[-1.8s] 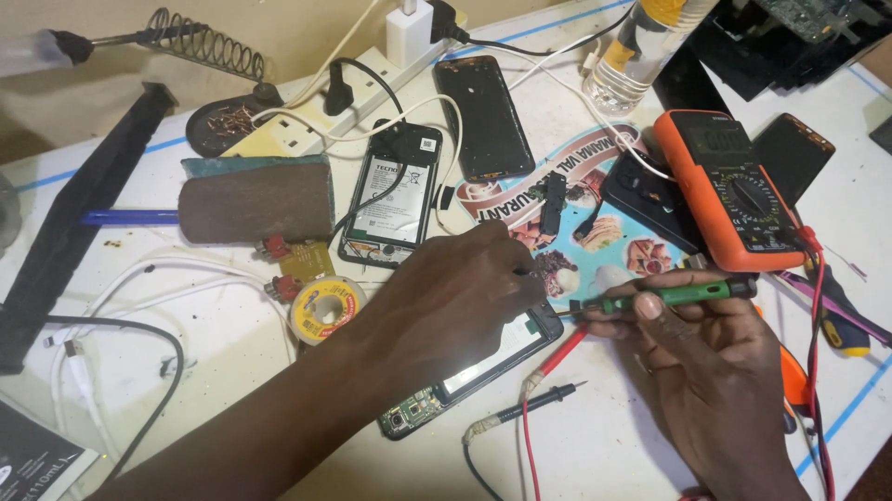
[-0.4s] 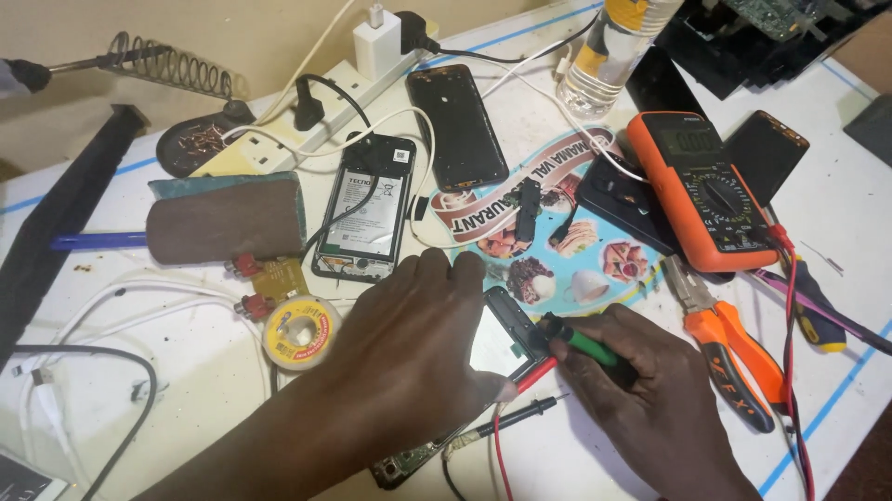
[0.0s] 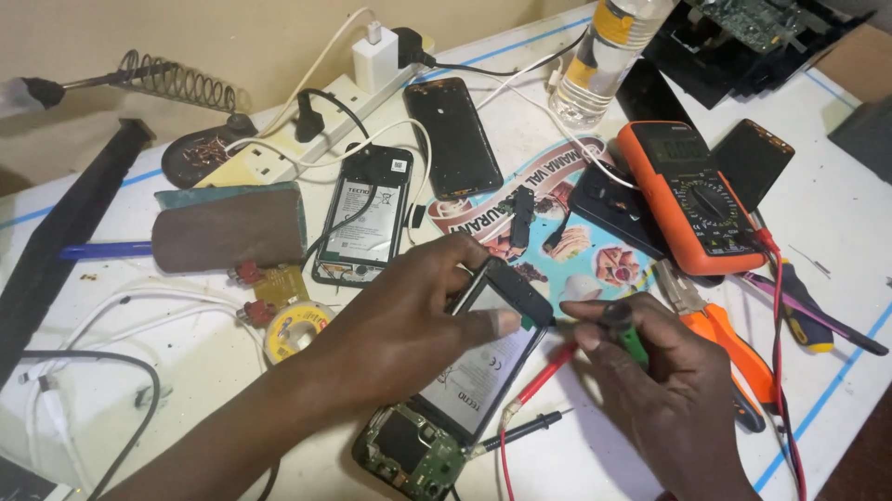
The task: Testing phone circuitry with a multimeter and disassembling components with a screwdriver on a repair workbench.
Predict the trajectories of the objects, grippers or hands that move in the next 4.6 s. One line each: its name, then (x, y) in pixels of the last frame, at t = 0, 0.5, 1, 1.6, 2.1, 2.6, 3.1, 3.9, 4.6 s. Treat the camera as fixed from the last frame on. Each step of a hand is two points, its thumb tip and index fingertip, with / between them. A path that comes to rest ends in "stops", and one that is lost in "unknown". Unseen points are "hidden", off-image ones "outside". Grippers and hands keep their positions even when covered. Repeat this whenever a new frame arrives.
opened Tecno phone with exposed green circuit board: (464, 379) (530, 375) (543, 386) (554, 387) (559, 390) (559, 398) (536, 399) stops
green-handled precision screwdriver: (624, 335) (673, 331) (685, 341) (692, 335) (692, 333) (645, 389) (605, 380) (739, 304) (664, 255)
black plastic phone speaker cover: (519, 291) (558, 299) (564, 315) (571, 316) (571, 320) (575, 321) (548, 323) (556, 331) (557, 329)
left hand: (514, 315)/(496, 266) (553, 300)/(558, 275) (549, 302)/(557, 290) (537, 324)/(566, 288) (548, 341)/(562, 297) (548, 363)/(556, 278) (531, 377)/(533, 277) (537, 354)/(540, 308) (534, 344)/(542, 305)
right hand: (584, 337)/(569, 312) (607, 328)/(602, 318) (610, 329)/(611, 331) (622, 337)/(620, 322) (626, 335)/(625, 325) (567, 333)/(576, 293) (537, 348)/(531, 299) (811, 248)/(697, 304) (601, 281)/(586, 272)

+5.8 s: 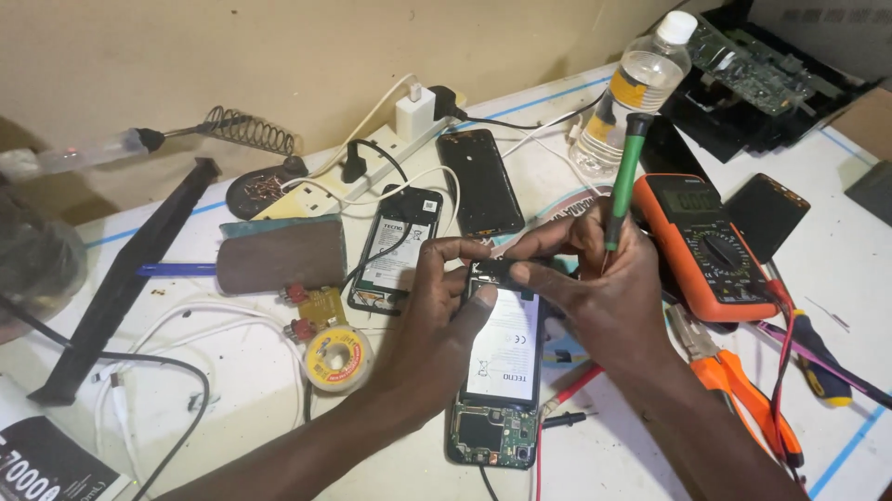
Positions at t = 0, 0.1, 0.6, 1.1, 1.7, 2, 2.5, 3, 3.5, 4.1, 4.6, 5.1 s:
green-handled precision screwdriver: (624, 189) (641, 192) (621, 198) (679, 187) (778, 276) (697, 220) (644, 215) (642, 227) (621, 241) (620, 238) (622, 227) (625, 216)
black plastic phone speaker cover: (503, 271) (511, 260) (544, 250) (557, 241) (573, 259) (538, 246) (506, 271) (505, 277) (505, 281) (502, 282) (504, 287) (510, 286)
left hand: (489, 292)/(486, 260) (493, 290)/(491, 255) (485, 292)/(491, 262) (490, 297)/(492, 259) (498, 298)/(497, 253) (497, 298)/(496, 256) (498, 301)/(497, 257) (496, 301)/(495, 257) (476, 273)/(493, 266) (476, 271)/(492, 270) (492, 283)/(498, 276) (490, 282)/(498, 274)
right hand: (509, 269)/(592, 257) (524, 265)/(609, 257) (561, 239)/(613, 251) (572, 254)/(644, 258) (599, 250)/(686, 308) (562, 271)/(643, 276) (538, 274)/(617, 280) (535, 277)/(618, 288) (531, 280)/(599, 294) (523, 287)/(602, 295) (526, 294)/(606, 289) (539, 289)/(616, 278)

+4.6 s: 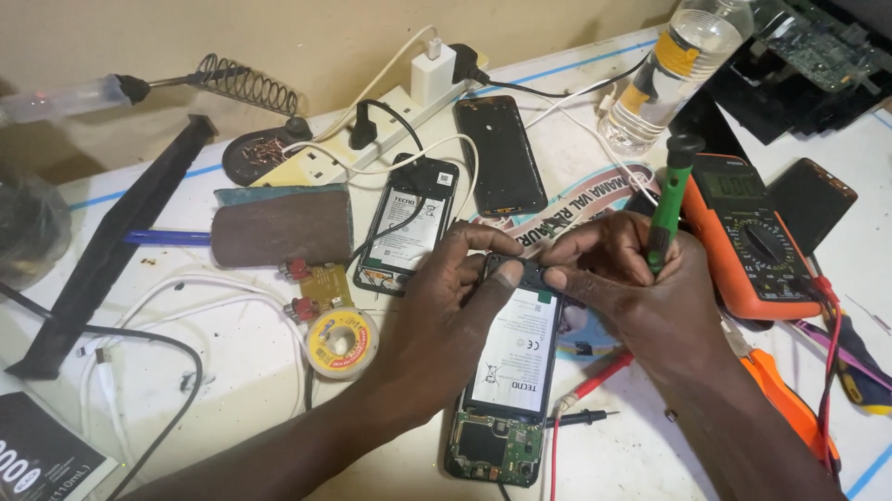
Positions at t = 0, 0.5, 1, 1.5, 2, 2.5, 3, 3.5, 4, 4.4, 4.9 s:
opened Tecno phone with exposed green circuit board: (510, 367) (512, 367) (510, 369) (510, 364) (507, 358) (504, 358) (511, 362) (520, 375) (531, 388) (525, 391) (518, 391)
green-handled precision screwdriver: (668, 212) (671, 199) (686, 173) (676, 309) (654, 327) (649, 313) (665, 263) (655, 275) (652, 284) (652, 282) (643, 281)
black plastic phone speaker cover: (527, 274) (533, 273) (529, 273) (529, 268) (521, 265) (520, 265) (528, 266) (532, 277) (526, 287) (521, 290) (515, 291)
left hand: (514, 269)/(520, 261) (512, 268)/(521, 259) (509, 269)/(518, 261) (510, 265)/(512, 254) (504, 261)/(506, 252) (504, 261)/(516, 249) (510, 264)/(524, 246) (503, 266)/(533, 259) (537, 303)/(540, 279) stops
right hand: (549, 282)/(643, 282) (564, 277)/(654, 269) (638, 221)/(610, 236) (584, 292)/(599, 287) (570, 301)/(579, 305) (561, 303)/(571, 294) (588, 247)/(571, 232) (562, 267)/(567, 251) (554, 285)/(564, 263) (557, 281)/(556, 264) (561, 308)/(552, 266)

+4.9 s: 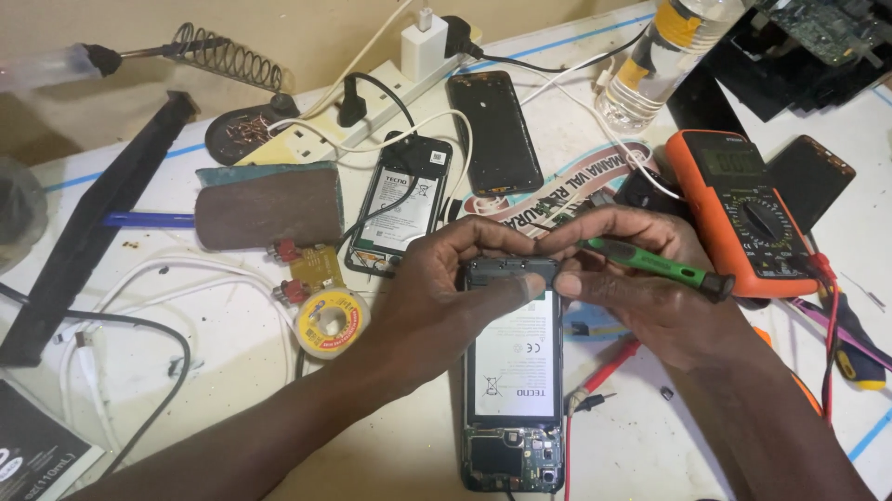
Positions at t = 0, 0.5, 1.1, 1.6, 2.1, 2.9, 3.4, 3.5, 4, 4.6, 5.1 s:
opened Tecno phone with exposed green circuit board: (514, 372) (510, 374) (508, 376) (521, 360) (532, 342) (537, 361) (626, 374) (674, 426) (675, 449) (519, 366) (518, 368)
green-handled precision screwdriver: (643, 259) (644, 262) (633, 264) (657, 256) (666, 245) (837, 230) (793, 288) (800, 288) (792, 293) (738, 263) (757, 254)
black plastic phone speaker cover: (511, 270) (503, 270) (500, 272) (524, 258) (533, 245) (541, 259) (642, 372) (699, 425) (702, 451) (507, 261) (516, 273)
left hand: (536, 284)/(535, 256) (535, 277)/(529, 261) (531, 281)/(526, 261) (530, 266)/(535, 249) (510, 243)/(520, 248) (536, 263)/(532, 253) (633, 344)/(594, 326) (741, 444)/(702, 408) (739, 461)/(698, 425) (531, 265)/(518, 265) (542, 280)/(550, 279)
right hand: (559, 288)/(549, 245) (564, 297)/(549, 250) (553, 307)/(547, 257) (568, 269)/(565, 239) (573, 244)/(585, 229) (826, 182)/(749, 184) (753, 240)/(766, 281) (757, 237)/(766, 284) (745, 245)/(753, 285) (718, 255)/(719, 246) (730, 240)/(741, 241)

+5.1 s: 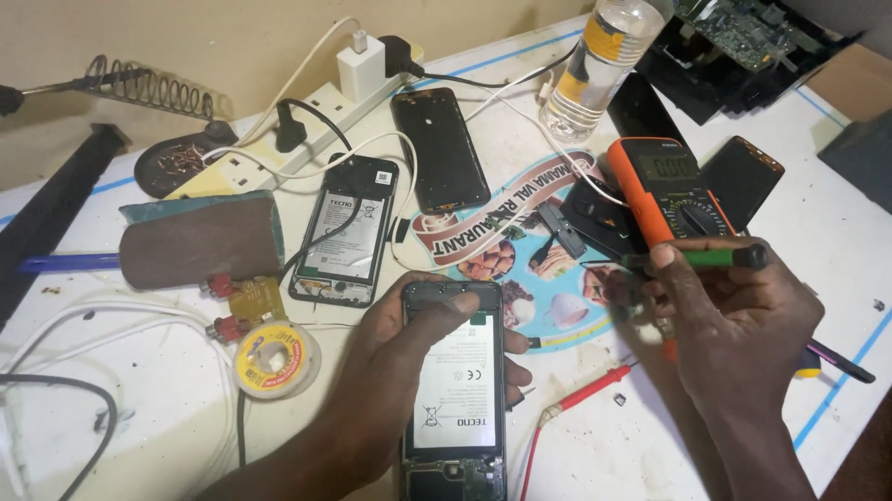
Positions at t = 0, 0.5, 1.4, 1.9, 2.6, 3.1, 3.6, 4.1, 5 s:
opened Tecno phone with exposed green circuit board: (456, 392) (444, 387) (442, 383) (445, 375) (446, 387) (447, 386) (446, 388) (441, 391) (445, 395)
green-handled precision screwdriver: (683, 259) (691, 259) (621, 295) (640, 316) (624, 291) (599, 285) (554, 246) (538, 241) (542, 239)
black plastic phone speaker cover: (450, 295) (430, 285) (426, 282) (416, 277) (425, 286) (426, 286) (418, 285) (413, 284) (426, 286)
left hand: (472, 302)/(487, 298) (493, 333)/(506, 304) (496, 336)/(500, 305) (494, 316)/(495, 287) (467, 283)/(499, 298) (470, 284)/(499, 290) (454, 269)/(489, 264) (453, 270)/(484, 261) (440, 265)/(461, 290)
right hand: (658, 246)/(668, 247) (677, 246)/(675, 251) (634, 285)/(626, 283) (622, 307)/(642, 303) (583, 269)/(622, 274) (559, 266)/(593, 260) (502, 276)/(546, 249) (565, 250)/(530, 237) (555, 254)/(528, 238)

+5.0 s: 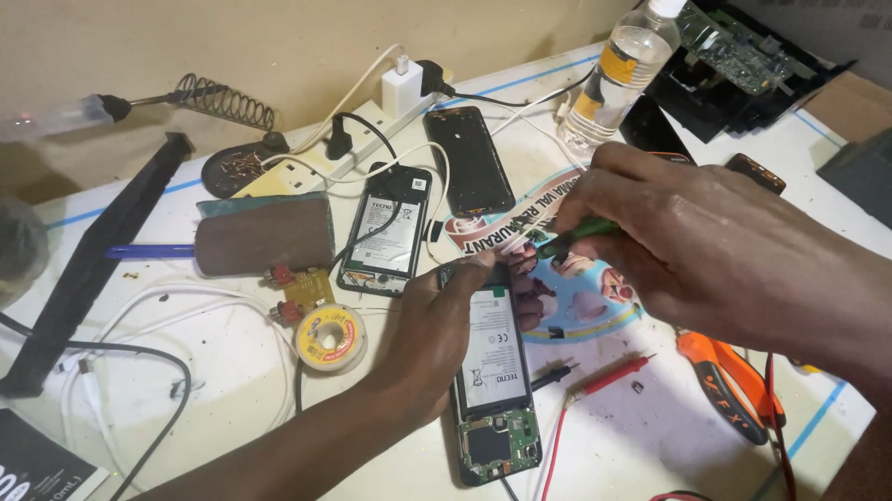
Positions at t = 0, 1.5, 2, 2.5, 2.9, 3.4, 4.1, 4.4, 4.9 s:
opened Tecno phone with exposed green circuit board: (491, 370) (481, 359) (470, 353) (473, 349) (474, 345) (475, 345) (479, 346) (478, 343) (489, 354)
green-handled precision screwdriver: (578, 232) (551, 205) (598, 253) (602, 268) (605, 272) (608, 278) (594, 289) (636, 273) (560, 256)
black plastic phone speaker cover: (474, 274) (465, 269) (450, 262) (451, 261) (450, 260) (445, 259) (444, 262) (449, 260) (458, 266)
left hand: (489, 254)/(502, 280) (513, 294)/(523, 261) (509, 289)/(510, 260) (500, 275)/(507, 260) (504, 276)/(504, 254) (503, 257)/(499, 245) (500, 259)/(497, 247) (491, 255)/(507, 251) (464, 255)/(498, 242)
right hand: (590, 245)/(565, 232) (546, 207)/(538, 196) (616, 254)/(606, 246) (628, 262)/(618, 263) (621, 264)/(618, 260) (623, 267)/(622, 264) (605, 293)/(612, 276) (632, 272)/(645, 259) (548, 262)/(556, 236)

